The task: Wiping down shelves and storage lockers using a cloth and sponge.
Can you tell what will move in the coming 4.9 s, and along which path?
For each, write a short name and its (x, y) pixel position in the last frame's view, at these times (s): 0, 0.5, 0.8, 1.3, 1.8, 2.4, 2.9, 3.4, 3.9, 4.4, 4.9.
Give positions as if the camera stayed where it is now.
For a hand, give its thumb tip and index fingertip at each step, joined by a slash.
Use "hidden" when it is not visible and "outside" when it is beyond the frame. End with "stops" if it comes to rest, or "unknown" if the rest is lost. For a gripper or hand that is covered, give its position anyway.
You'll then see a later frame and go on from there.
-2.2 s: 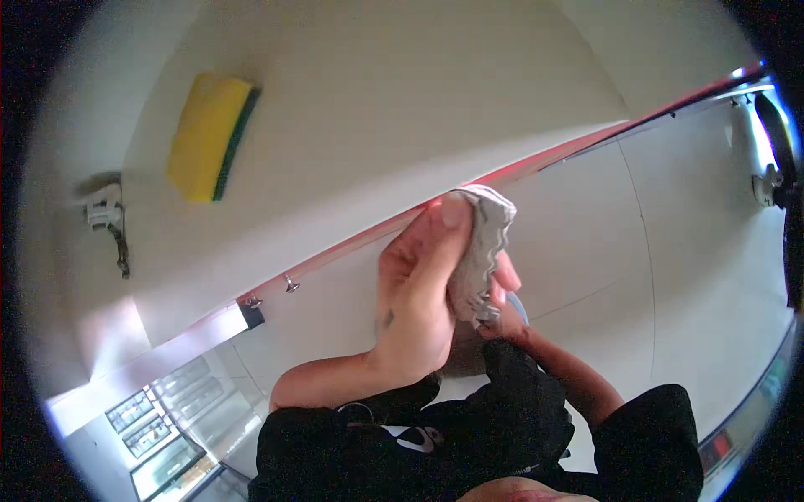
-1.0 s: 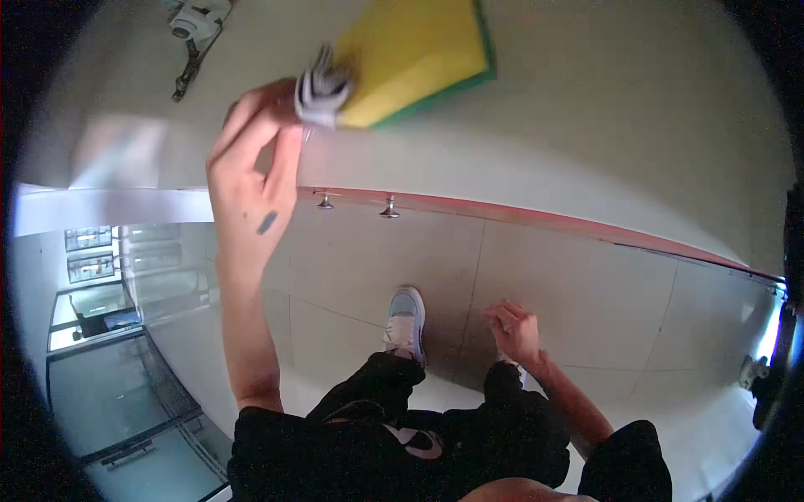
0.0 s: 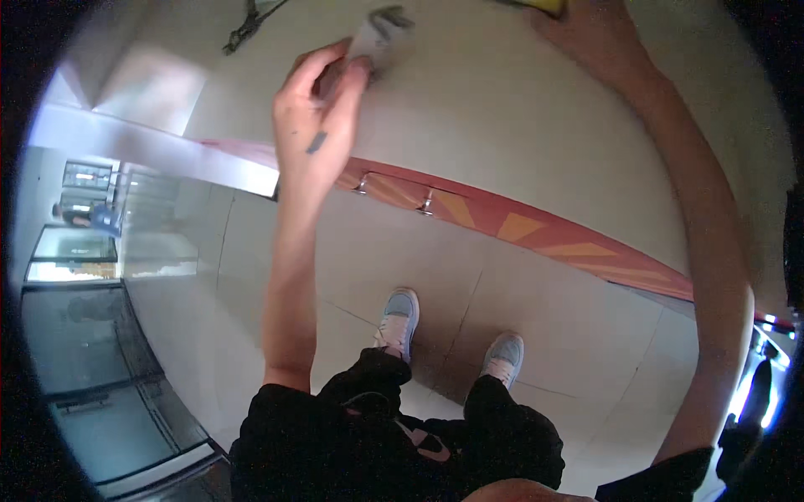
light grey cloth: (379, 38) (429, 78) (318, 69) (299, 80) (297, 89) (120, 152) outside (172, 10) (212, 60) (224, 44) (232, 76)
yellow and green sponge: (538, 5) outside outside outside outside outside outside hidden hidden hidden hidden
left hand: (362, 81)/(353, 55) (399, 93)/(391, 95) (290, 96)/(296, 97) (279, 110)/(278, 107) (279, 116)/(274, 110) (74, 131)/(64, 118) unknown
right hand: (632, 81)/(643, 49) outside (590, 1)/outside (610, 2)/outside outside unknown

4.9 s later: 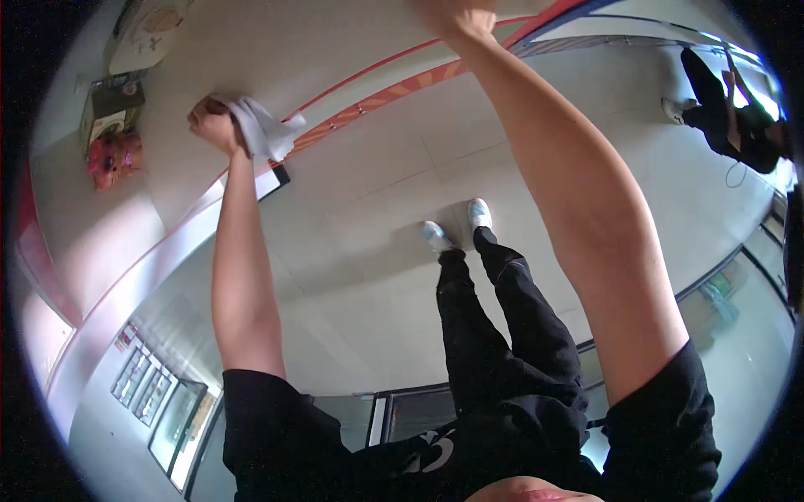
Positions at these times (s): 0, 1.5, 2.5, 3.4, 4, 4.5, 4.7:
light grey cloth: (264, 128) (281, 113) (273, 123) (273, 116) (257, 108) (276, 114) (295, 107)
left hand: (217, 102)/(215, 100) (216, 99)/(213, 102) (217, 103)/(211, 116) (238, 70)/(231, 69) (223, 59)/(219, 64) (233, 89)/(221, 90) (240, 88)/(232, 89)

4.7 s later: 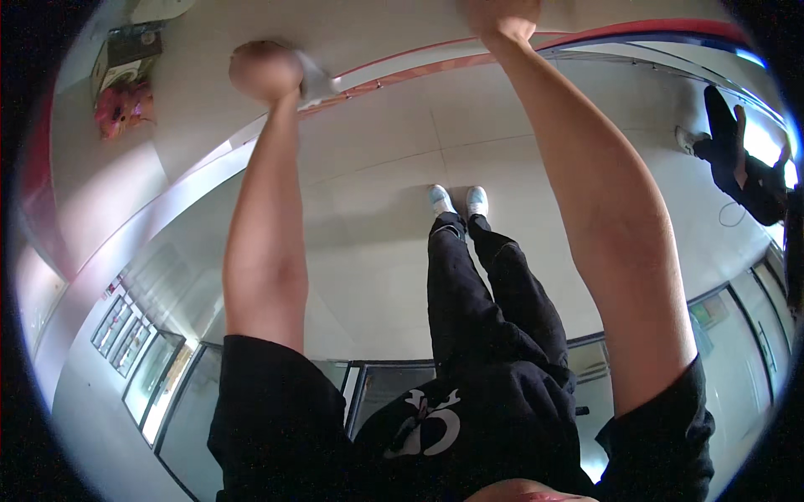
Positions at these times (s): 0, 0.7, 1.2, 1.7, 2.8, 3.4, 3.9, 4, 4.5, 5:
light grey cloth: (313, 78) (291, 85) (280, 83) (302, 89) (340, 48) (329, 48) (329, 48) (328, 56) (505, 20) (536, 4)
left hand: (259, 53)/(250, 53) (256, 38)/(250, 46) (245, 30)/(236, 45) (249, 41)/(246, 51) (294, 6)/(278, 14) (239, 64)/(219, 73) stops

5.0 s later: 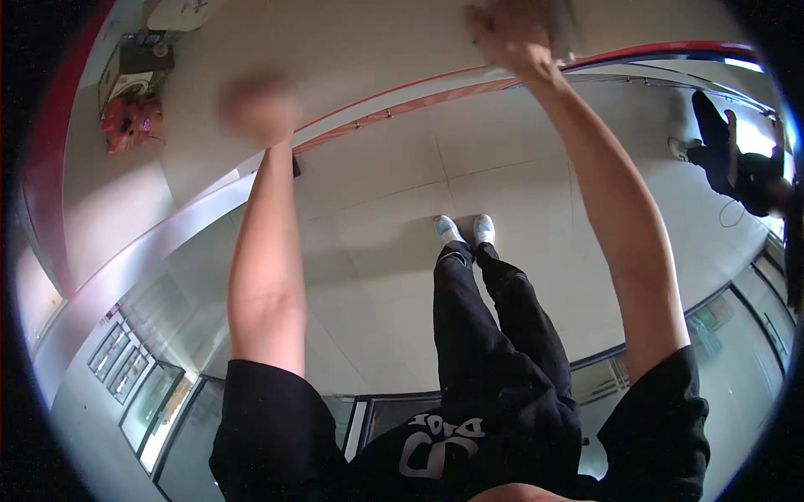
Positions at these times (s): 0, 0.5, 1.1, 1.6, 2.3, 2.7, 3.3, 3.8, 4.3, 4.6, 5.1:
light grey cloth: (546, 31) (523, 48) (524, 33) (496, 39) (471, 35) (522, 50) (450, 37) (529, 45) (512, 43) (524, 41) (511, 37)
right hand: (476, 18)/(494, 1) (438, 46)/(449, 3) (491, 12)/(493, 4) (446, 29)/(454, 11) (475, 5)/outside (476, 17)/outside (426, 17)/outside (500, 17)/outside (490, 42)/(475, 24) (487, 26)/outside (481, 37)/(479, 13)

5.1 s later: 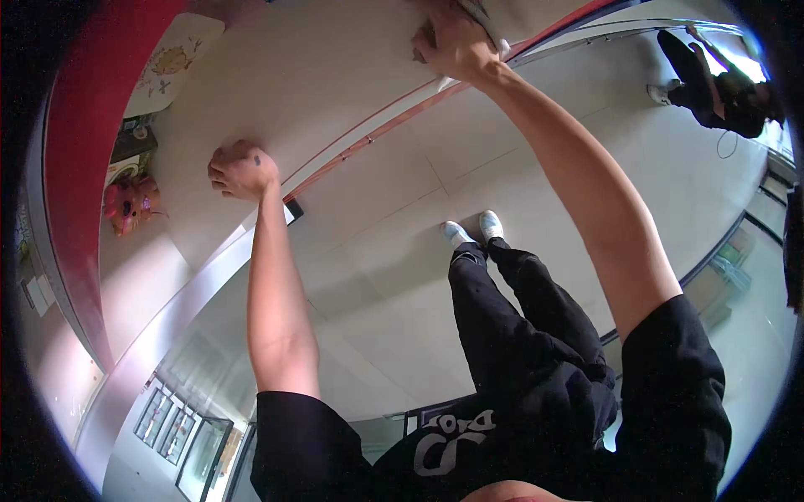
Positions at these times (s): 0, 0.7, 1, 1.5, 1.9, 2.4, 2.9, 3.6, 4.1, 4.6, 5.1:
light grey cloth: (462, 38) (466, 38) (467, 39) (471, 39) (477, 31) (477, 28) (480, 24) (476, 23) (404, 61) (480, 13) (473, 20)
right hand: (431, 48)/(424, 24) (429, 35)/(438, 5) (431, 50)/(436, 26) (434, 27)/(449, 1) (423, 34)/(427, 3) (433, 13)/outside (440, 11)/outside (441, 17)/outside (397, 62)/(393, 22) (454, 10)/outside (442, 14)/outside

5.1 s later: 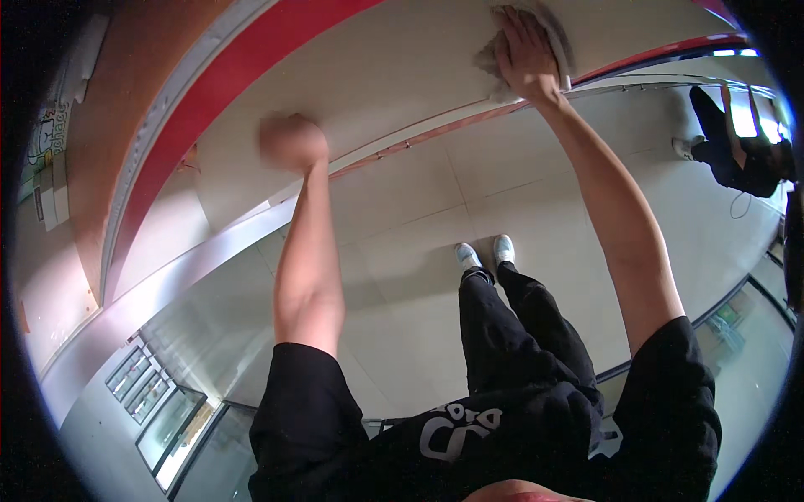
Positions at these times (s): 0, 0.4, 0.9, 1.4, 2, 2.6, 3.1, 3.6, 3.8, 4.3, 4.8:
light grey cloth: (525, 55) (512, 64) (492, 68) (493, 76) (495, 91) (492, 89) (491, 86) (479, 86) (482, 76) (467, 62) (472, 78)
right hand: (499, 44)/(498, 14) (483, 60)/(476, 23) (467, 42)/(466, 8) (463, 65)/(454, 39) (477, 46)/(480, 1) (466, 64)/(477, 22) (468, 46)/(475, 14) (456, 42)/(462, 10) (460, 29)/outside (450, 23)/outside (449, 50)/(464, 20)

